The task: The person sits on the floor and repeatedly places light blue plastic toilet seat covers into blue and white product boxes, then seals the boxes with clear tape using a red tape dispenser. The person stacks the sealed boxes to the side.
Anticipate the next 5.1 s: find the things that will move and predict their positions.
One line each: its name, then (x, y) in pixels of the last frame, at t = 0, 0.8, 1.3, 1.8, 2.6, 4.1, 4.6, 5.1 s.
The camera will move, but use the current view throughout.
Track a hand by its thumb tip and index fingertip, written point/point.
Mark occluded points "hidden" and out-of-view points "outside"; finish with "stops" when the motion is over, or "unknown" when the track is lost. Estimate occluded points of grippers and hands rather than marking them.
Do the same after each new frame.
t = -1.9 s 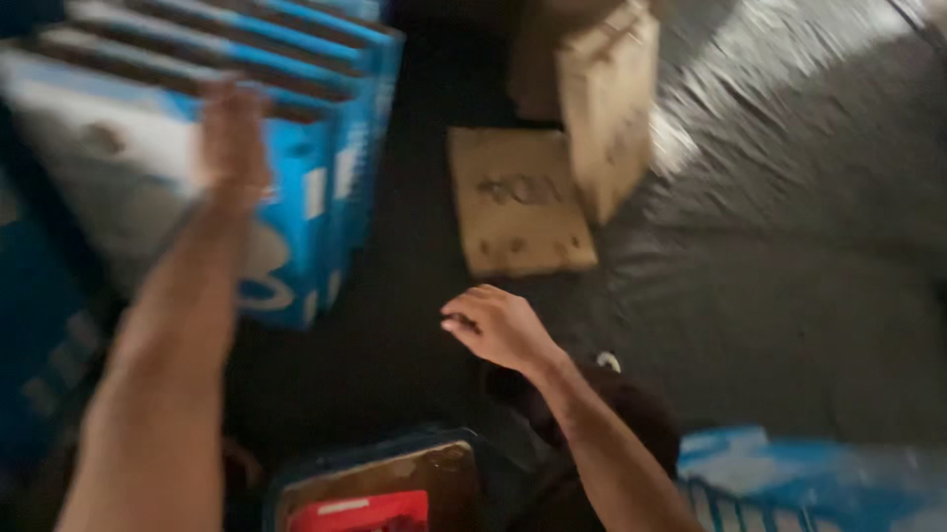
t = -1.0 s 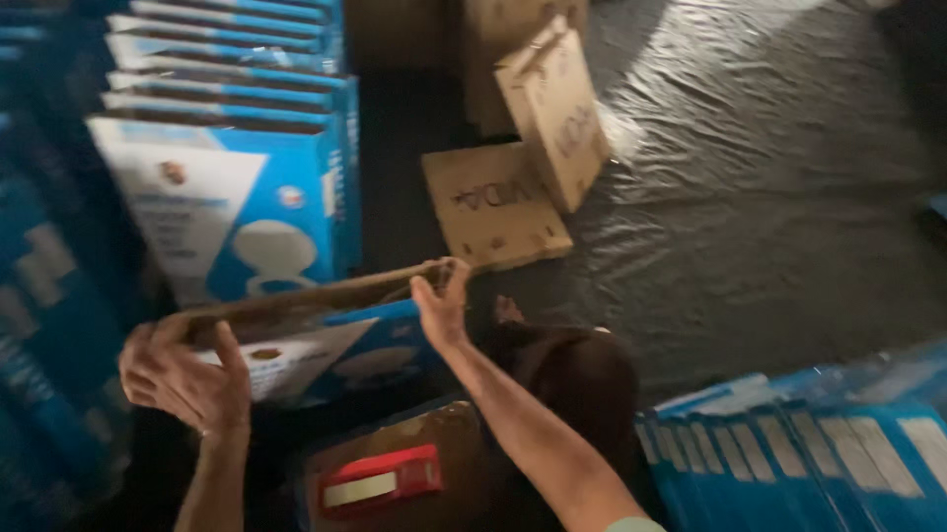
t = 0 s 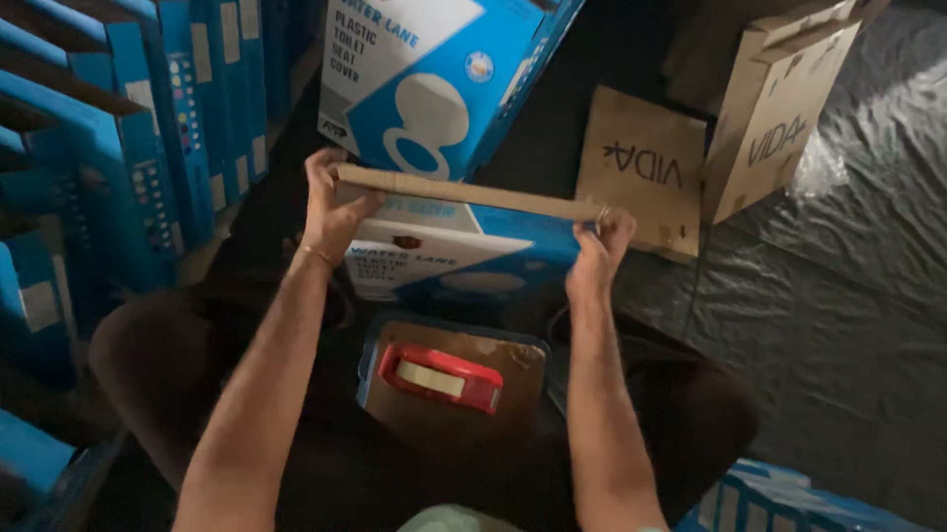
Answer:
blue and white toilet seat cover box: (462, 245) (462, 270) (457, 238) (433, 245) (456, 237) (469, 219) (493, 201) (492, 210)
left hand: (378, 195)/(342, 160) (498, 297)/(521, 242) (503, 232)/(518, 186) (485, 232)/(501, 205) (483, 236)/(521, 199) (444, 244)/(429, 210) (446, 247)/(435, 199) (461, 249)/(441, 218)
right hand: (578, 225)/(601, 211) (566, 220)/(577, 237) (491, 399)/(480, 386) (516, 417)/(517, 419) (514, 224)/(510, 236) (524, 350)/(519, 351) (478, 254)/(480, 258) (462, 242)/(471, 239)

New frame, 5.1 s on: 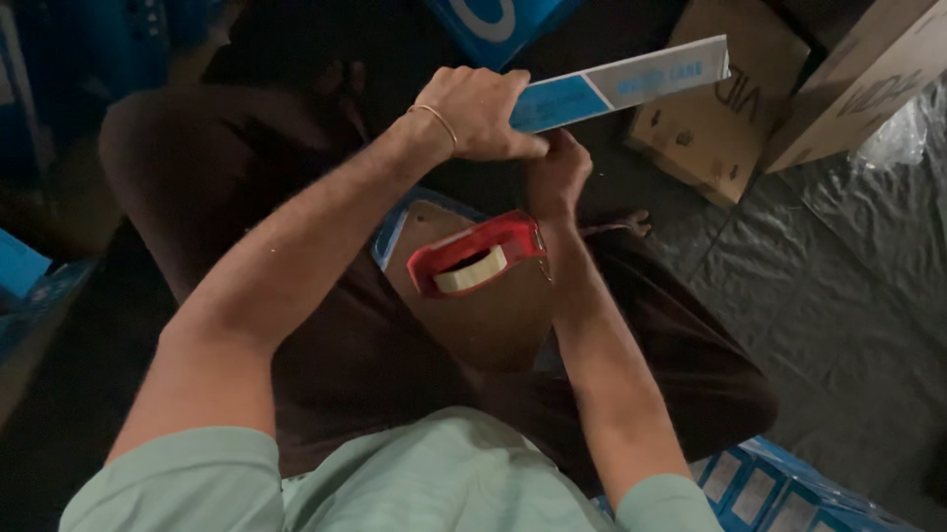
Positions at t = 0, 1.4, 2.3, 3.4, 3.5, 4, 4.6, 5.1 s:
blue and white toilet seat cover box: (580, 98) outside outside hidden hidden hidden hidden hidden
blue and white toilet seat cover box: (491, 24) hidden hidden outside outside (592, 156) (590, 140) (586, 129)
left hand: (530, 137)/(513, 92) (549, 225)/(541, 221) (541, 208)/(534, 200) outside outside (500, 66)/(454, 21) (510, 30)/(503, 14) (477, 13)/(495, 5)
right hand: (525, 127)/(535, 126) outside outside outside outside (667, 173)/(698, 172) (717, 152)/(711, 159) (791, 170)/(748, 170)

